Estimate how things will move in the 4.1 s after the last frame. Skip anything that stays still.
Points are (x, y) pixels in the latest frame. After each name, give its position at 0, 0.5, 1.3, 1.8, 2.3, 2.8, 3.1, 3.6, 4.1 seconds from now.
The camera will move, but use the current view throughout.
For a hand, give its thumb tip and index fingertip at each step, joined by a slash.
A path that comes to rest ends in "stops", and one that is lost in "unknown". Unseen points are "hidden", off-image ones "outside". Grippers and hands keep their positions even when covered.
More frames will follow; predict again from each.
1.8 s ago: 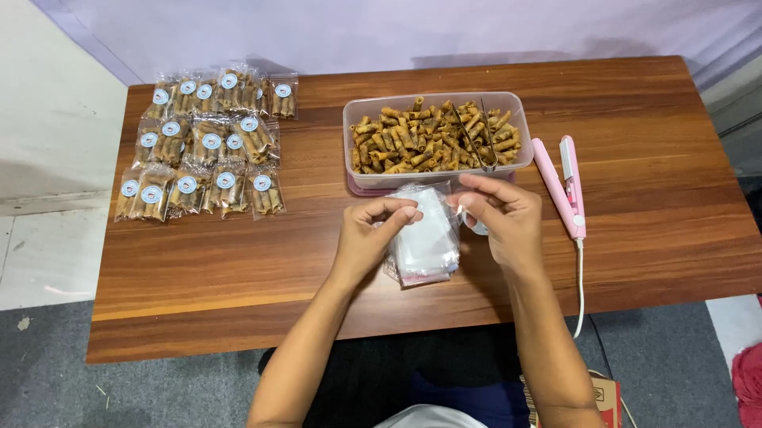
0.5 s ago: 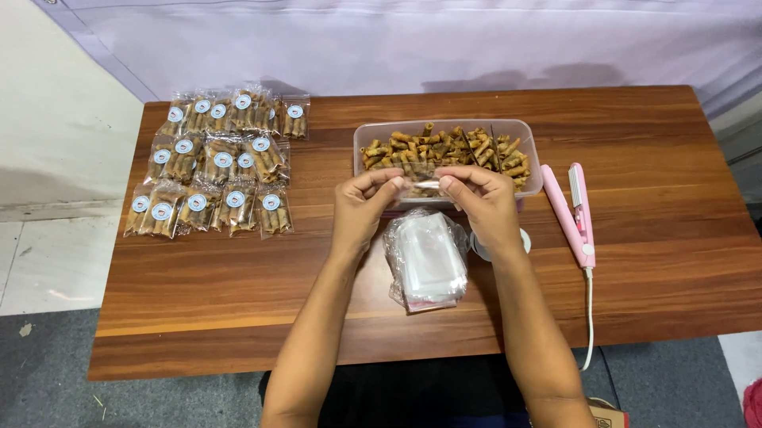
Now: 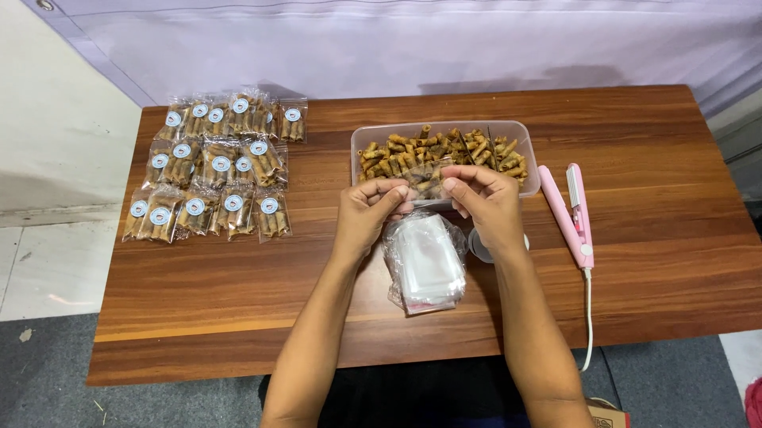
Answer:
small clear plastic bag: (425, 188) (429, 188) (429, 190) (420, 181) (411, 173) (408, 171) (401, 169) stops
metal tongs: (479, 150) (479, 150) (479, 150) (479, 150) (479, 150) (493, 156) (500, 149) (484, 150) (494, 134)
left hand: (407, 188)/(407, 180) (411, 190)/(411, 188) (408, 193)/(409, 185) (398, 182)/(399, 181) (387, 178)/(389, 174) (383, 176)/(384, 172) (377, 174)/(377, 170) stops
right hand: (447, 180)/(446, 169) (449, 178)/(449, 177) (448, 181)/(451, 184) (502, 160)/(485, 162) (482, 205)/(504, 173) (499, 186)/(507, 179) (501, 168)/(518, 170) (509, 152)/(524, 139) (522, 124)/(530, 119)

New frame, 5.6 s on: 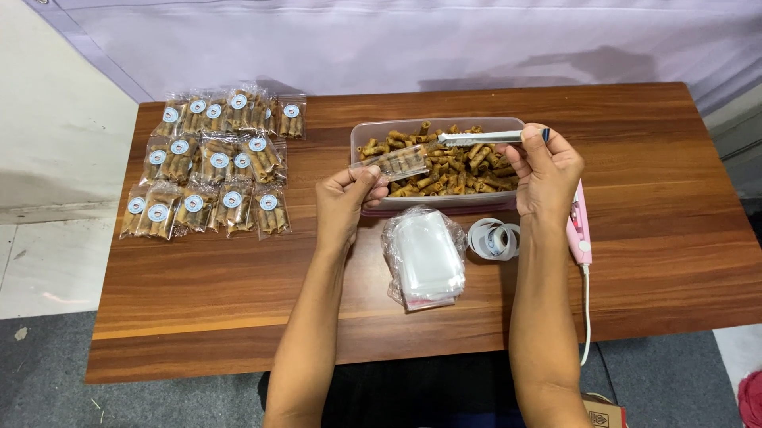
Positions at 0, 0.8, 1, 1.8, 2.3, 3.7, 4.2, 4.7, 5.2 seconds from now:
metal tongs: (493, 137) (479, 145) (471, 148) (439, 164) (448, 160) (451, 145) (470, 147) (484, 143) (484, 141)
right hand: (531, 129)/(529, 125) (518, 132)/(519, 127) (510, 136)/(511, 131) (471, 145)/(473, 137) (485, 143)/(487, 135) (481, 134)/(487, 123) (498, 137)/(505, 128) (519, 132)/(523, 126) (517, 131)/(520, 127)

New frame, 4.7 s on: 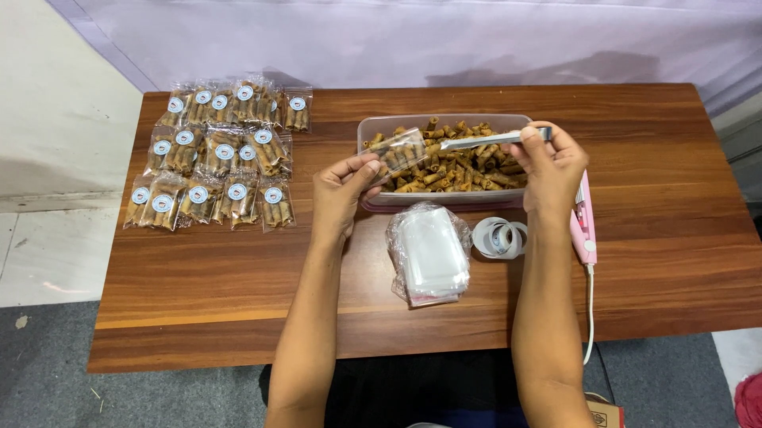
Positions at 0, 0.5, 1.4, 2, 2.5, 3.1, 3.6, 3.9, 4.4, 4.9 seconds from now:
small clear plastic bag: (399, 152) (401, 158) (406, 166) (408, 163) (408, 170) (391, 151) stops
metal tongs: (494, 139) (493, 138) (444, 154) (457, 152) (449, 156) (485, 141) (443, 140) (456, 137) (471, 137) (470, 140)
mini fried spring roll: hidden (430, 144) (384, 166) (391, 166) (382, 170) (364, 160) stops
left hand: (377, 163)/(373, 155) (380, 164)/(376, 157) (390, 173)/(383, 155) (389, 171)/(384, 154) (394, 174)/(389, 158) (369, 163)/(363, 149) stops
right hand: (528, 129)/(532, 123) (527, 129)/(529, 124) (478, 141)/(480, 134) (490, 141)/(493, 132) (482, 145)/(485, 138) (520, 134)/(521, 128) (469, 133)/(474, 119) (486, 127)/(492, 115) (500, 129)/(506, 117) (495, 129)/(502, 118)

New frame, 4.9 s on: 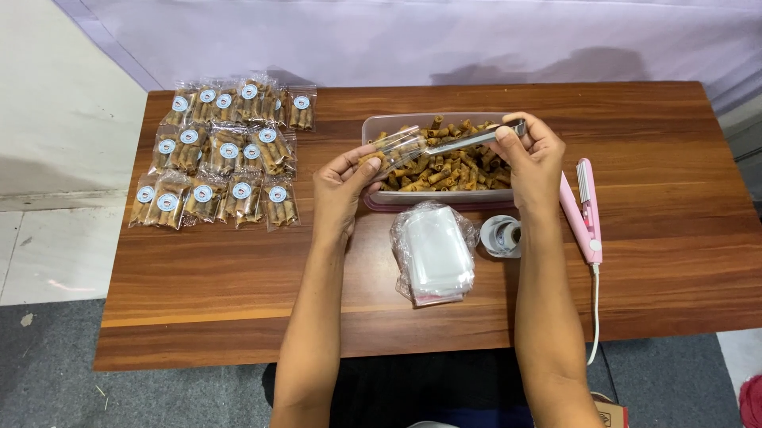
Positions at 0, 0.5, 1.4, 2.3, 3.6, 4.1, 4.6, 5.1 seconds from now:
small clear plastic bag: (396, 149) (397, 149) (400, 150) (398, 145) (395, 149) (396, 160) stops
metal tongs: (475, 139) (471, 143) (477, 132) (457, 140) (456, 144) (463, 148) (462, 146) (454, 147)
right hand: (501, 128)/(508, 117) (495, 130)/(500, 119) (512, 134)/(512, 128) (494, 139)/(494, 133) (492, 140)/(493, 134) (497, 138)/(497, 132) (497, 138)/(496, 134) (491, 141)/(491, 136)

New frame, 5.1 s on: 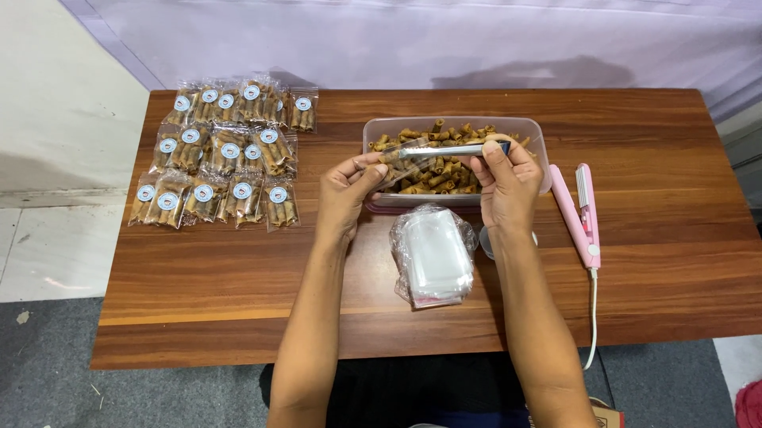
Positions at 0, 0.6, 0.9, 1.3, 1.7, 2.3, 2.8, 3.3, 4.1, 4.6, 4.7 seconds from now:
small clear plastic bag: (401, 163) (397, 165) (398, 165) (403, 166) (406, 164) (405, 164) (399, 162) (397, 148) stops
metal tongs: (455, 150) (461, 150) (460, 150) (461, 151) (456, 151) (457, 153) (472, 147) (486, 141) (511, 143) (519, 152) (516, 153)
mini fried spring roll: (379, 163) (379, 160) (382, 160) (382, 162) (385, 162) (381, 162) (378, 160) (372, 155) stops
right hand: (491, 144)/(492, 139) (497, 144)/(499, 135) (498, 144)/(499, 137) (497, 144)/(497, 137) (493, 143)/(493, 138) (493, 145)/(494, 137) (509, 142)/(509, 135) (524, 135)/(529, 131) (536, 139)/(548, 128) (538, 146)/(545, 133) (535, 146)/(542, 133)

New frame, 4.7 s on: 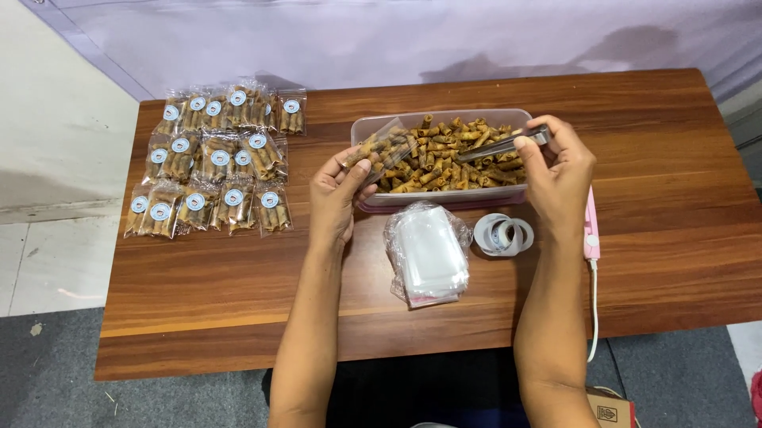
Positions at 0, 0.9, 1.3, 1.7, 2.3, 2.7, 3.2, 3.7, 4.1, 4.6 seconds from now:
small clear plastic bag: (380, 147) (400, 158) (397, 157) (394, 156) (396, 159) (396, 162) (406, 168) (402, 166) (404, 172) (407, 167)
metal tongs: (504, 146) (490, 134) (487, 132) (476, 138) (482, 139) (474, 146) (461, 154) (489, 149) (465, 149) (460, 154)
mini fried spring roll: (357, 155) (373, 162) (370, 161) (368, 159) (371, 159) (372, 161) (382, 166) stops
left hand: (367, 163)/(360, 147) (383, 171)/(376, 152) (381, 169)/(373, 152) (378, 167)/(370, 149) (379, 169)/(372, 148) (380, 170)/(372, 149) (390, 178)/(383, 153) (387, 175)/(381, 151) (391, 178)/(384, 155) (393, 179)/(386, 156)
right hand: (523, 138)/(529, 125) (529, 126)/(531, 121) (528, 128)/(528, 124) (516, 130)/(516, 125) (521, 129)/(522, 125) (514, 133)/(516, 127) (495, 143)/(500, 131) (528, 135)/(532, 124) (501, 139)/(505, 128) (495, 142)/(501, 130)

